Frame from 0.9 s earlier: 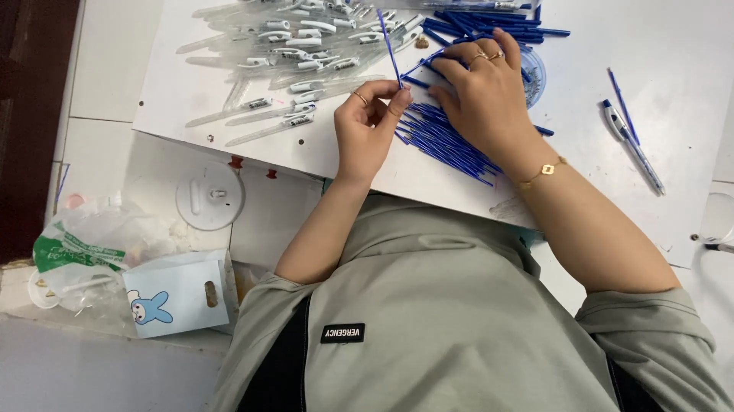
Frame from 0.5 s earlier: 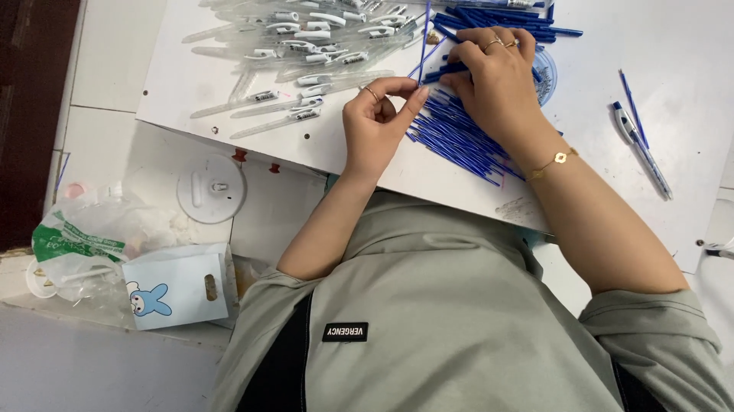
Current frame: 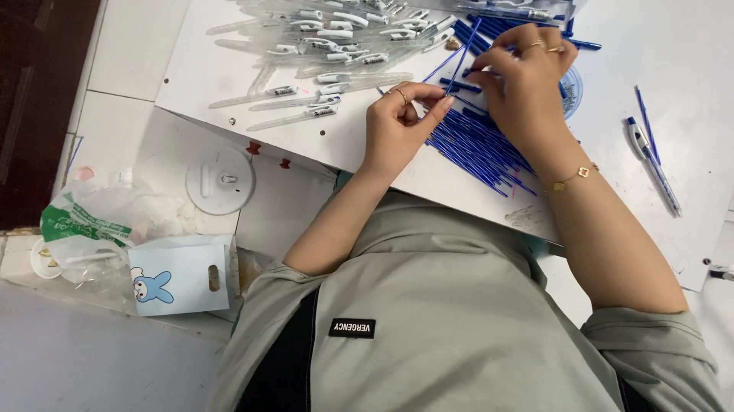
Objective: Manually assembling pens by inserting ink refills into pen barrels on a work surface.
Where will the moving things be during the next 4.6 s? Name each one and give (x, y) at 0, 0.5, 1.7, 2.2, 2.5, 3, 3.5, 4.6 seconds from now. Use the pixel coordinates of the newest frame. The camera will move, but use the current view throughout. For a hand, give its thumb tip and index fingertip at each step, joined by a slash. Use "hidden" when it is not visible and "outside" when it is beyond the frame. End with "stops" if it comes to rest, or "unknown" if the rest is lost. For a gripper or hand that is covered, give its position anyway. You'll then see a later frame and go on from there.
thin blue ink refill: (463, 56) (490, 81) (519, 37) (490, 56) (504, 45) (529, 6) (548, 1) (539, 1)
short dark blue tube: (475, 70) (531, 55) (568, 29) (533, 49) (548, 41) (576, 16) (598, 12) (600, 12)
clear pen barrel with white clip: (294, 119) (294, 119) (294, 119) (313, 106) (323, 103) (379, 99) hidden outside
left hand: (447, 102)/(444, 95) (460, 115)/(459, 106) (395, 119)/(378, 63) (316, 109)/(317, 96) (337, 116)/(333, 97) (366, 95)/(372, 93) (440, 27)/(454, 34) outside
right hand: (476, 65)/(478, 64) (538, 48)/(523, 53) (563, 22)/(560, 21) (533, 42)/(530, 43) (547, 33)/(546, 32) (581, 10)/(578, 10) (602, 6)/(596, 10) (596, 9)/(587, 0)

